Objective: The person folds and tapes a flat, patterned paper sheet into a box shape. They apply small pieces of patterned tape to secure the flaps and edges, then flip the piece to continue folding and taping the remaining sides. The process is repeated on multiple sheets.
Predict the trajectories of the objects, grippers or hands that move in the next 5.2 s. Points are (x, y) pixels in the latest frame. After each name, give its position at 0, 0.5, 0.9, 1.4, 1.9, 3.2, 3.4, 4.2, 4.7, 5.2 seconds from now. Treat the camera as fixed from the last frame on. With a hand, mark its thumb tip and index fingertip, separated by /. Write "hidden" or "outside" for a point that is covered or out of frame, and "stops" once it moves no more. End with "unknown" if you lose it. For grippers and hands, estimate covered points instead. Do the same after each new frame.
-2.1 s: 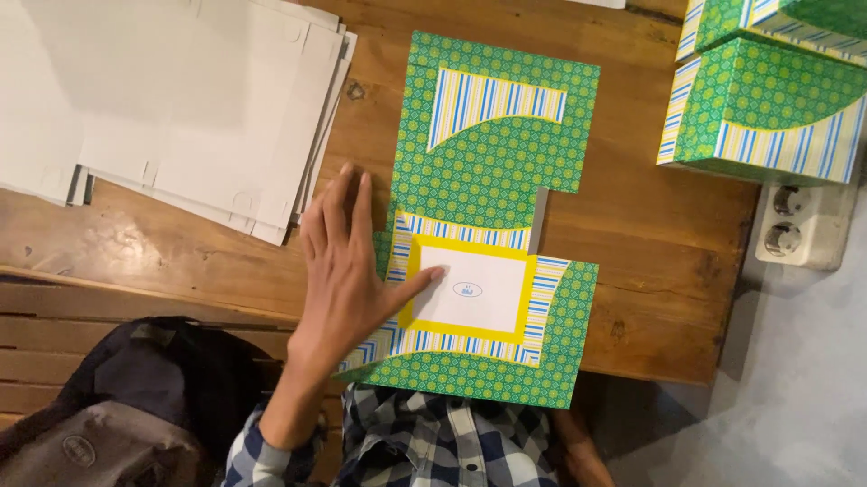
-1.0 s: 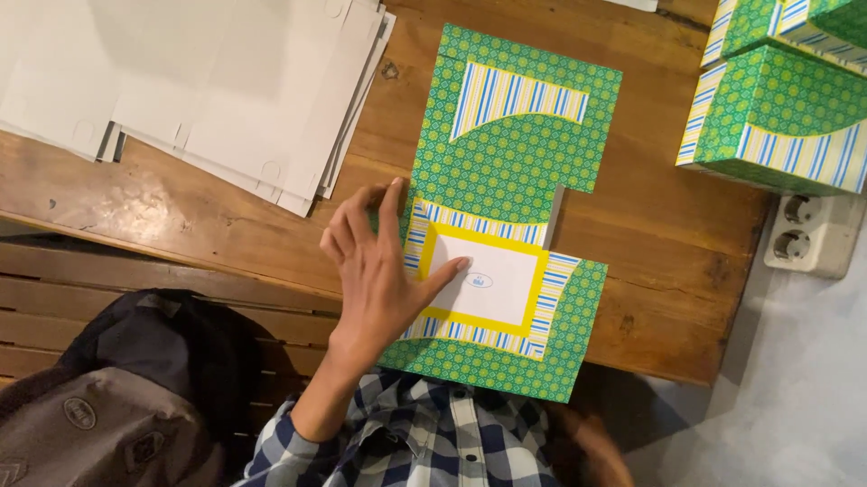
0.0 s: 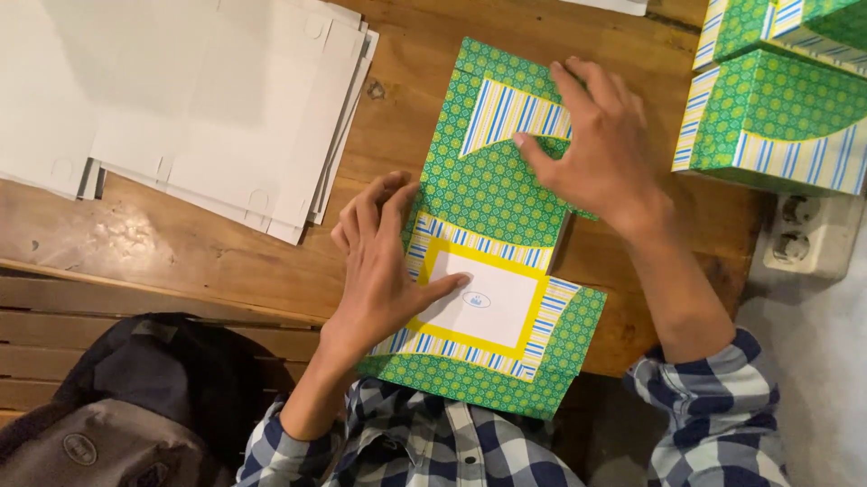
green patterned cardboard box sheet with white reverse: (494, 231) (496, 229) (498, 230) (494, 231) (499, 238) (493, 232) (487, 230) (516, 231) stops
left hand: (467, 276)/(417, 188) (467, 257)/(411, 179) (470, 249)/(420, 185) (466, 249)/(416, 195) (465, 249)/(419, 182) (441, 226)/(461, 191) (458, 243)/(465, 209) (466, 184)/(464, 158) (467, 193)/(467, 161) (463, 220)/(469, 159)
right hand: (520, 135)/(552, 65) (517, 111)/(553, 69) (506, 135)/(551, 67) (505, 145)/(540, 87) (524, 144)/(526, 103) (515, 244)/(527, 250) (492, 213)/(514, 228) (484, 210)/(542, 228) stops

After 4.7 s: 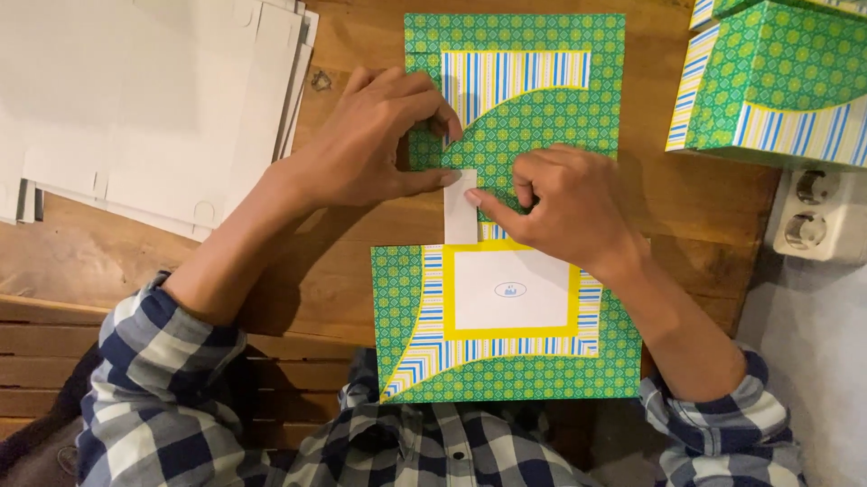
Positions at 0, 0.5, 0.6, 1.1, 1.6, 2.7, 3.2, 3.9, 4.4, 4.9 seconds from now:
left hand: (454, 179)/(449, 144) (453, 210)/(452, 141) (454, 211)/(453, 141) (451, 229)/(461, 144) (457, 188)/(459, 140) (450, 239)/(475, 145) (450, 173)/(474, 131) (445, 229)/(481, 129) (452, 182)/(482, 128) (451, 188)/(479, 129)

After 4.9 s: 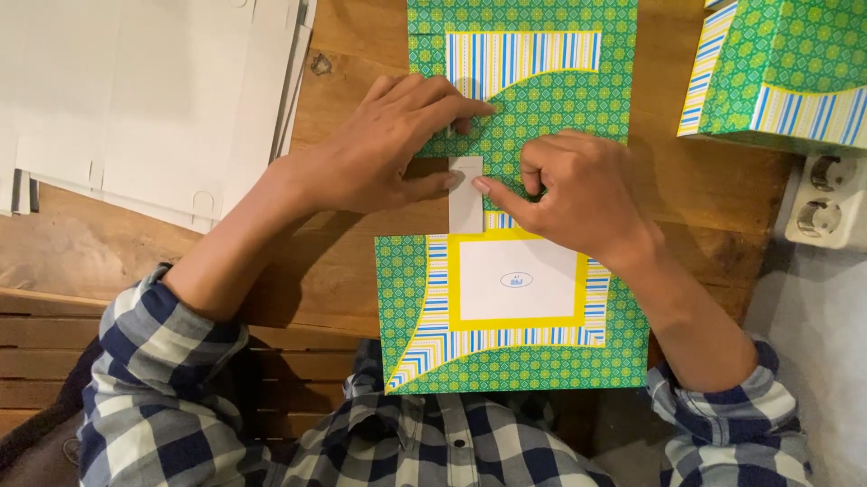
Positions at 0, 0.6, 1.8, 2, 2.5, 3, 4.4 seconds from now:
green patterned cardboard box sheet with white reverse: (516, 202) (517, 201) (525, 85) (549, 13) (510, 98) (498, 102) (505, 108)
left hand: (456, 177)/(486, 115) (444, 227)/(482, 155) (356, 56)/(371, 19) (381, 52)/outside (418, 131)/(394, 132) (418, 144)/(395, 136) (526, 228)/(535, 161)
right hand: (479, 181)/(541, 196) (557, 157)/(551, 177) (661, 100)/(659, 78) (666, 110)/(641, 98) (593, 175)/(603, 186) (575, 163)/(597, 165) (577, 110)/(586, 108)

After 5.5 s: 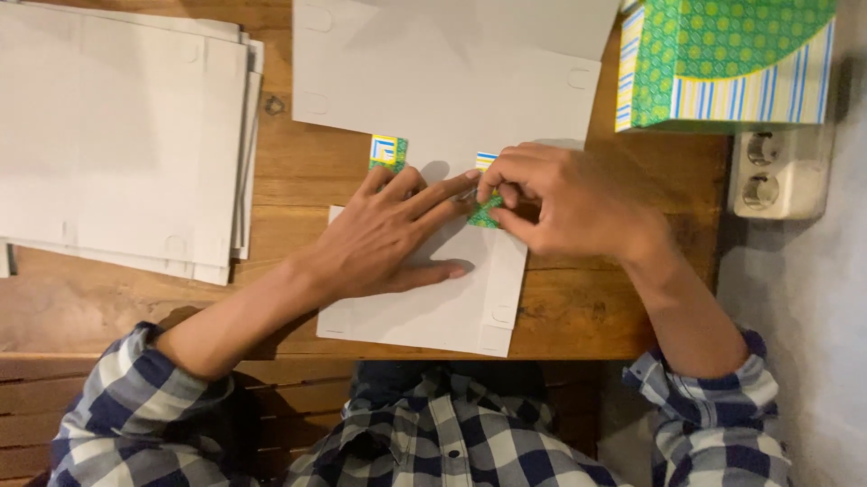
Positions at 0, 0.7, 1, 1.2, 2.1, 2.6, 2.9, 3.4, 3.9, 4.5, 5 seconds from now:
green patterned cardboard box sheet with white reverse: (439, 157) (429, 165) (430, 167) (429, 167) (430, 167) (433, 172) (435, 205) (420, 255) (419, 257) (421, 250) (414, 255)
left hand: (463, 274)/(467, 208) (366, 142)/(341, 130) (362, 150)/(345, 130) (360, 167)/(347, 138) (355, 200)/(352, 147) (383, 200)/(370, 130) (403, 180)/(392, 145) (404, 260)/(441, 166) (404, 265)/(436, 161) (453, 292)/(481, 189) (452, 298)/(474, 190)
right hand: (497, 213)/(500, 210) (411, 234)/(382, 195) (412, 235)/(383, 196) (411, 234)/(382, 196) (412, 234)/(384, 194) (416, 241)/(388, 206) (411, 280)/(389, 243) (451, 285)/(486, 283) (557, 177)/(559, 159) (557, 165)/(561, 139) (519, 184)/(506, 134)

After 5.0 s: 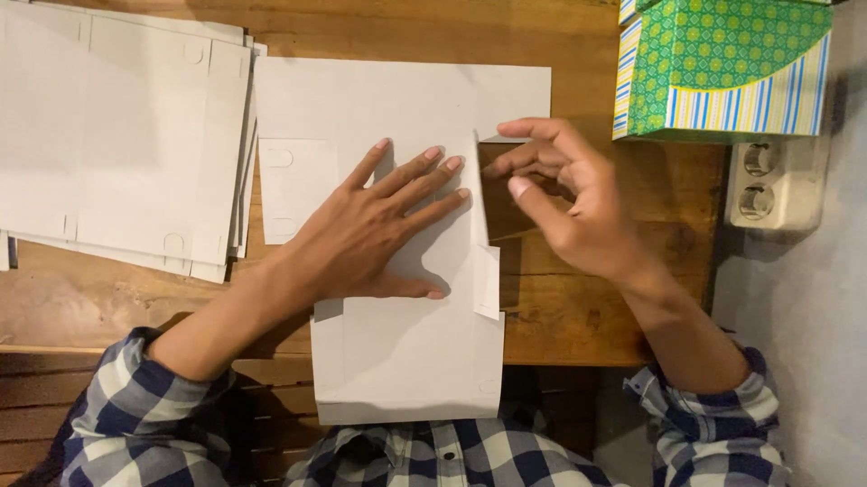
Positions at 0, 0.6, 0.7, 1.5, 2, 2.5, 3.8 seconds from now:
left hand: (445, 299)/(469, 191) (433, 242)/(433, 137) (439, 239)/(448, 163) (438, 242)/(462, 194) (438, 244)/(463, 197) (448, 228)/(452, 202) (450, 212)/(452, 189)
right hand: (512, 185)/(500, 136) (452, 205)/(448, 175) (453, 206)/(452, 174) (462, 236)/(467, 119) (460, 208)/(468, 117) (466, 166)/(471, 115) (460, 212)/(446, 120)

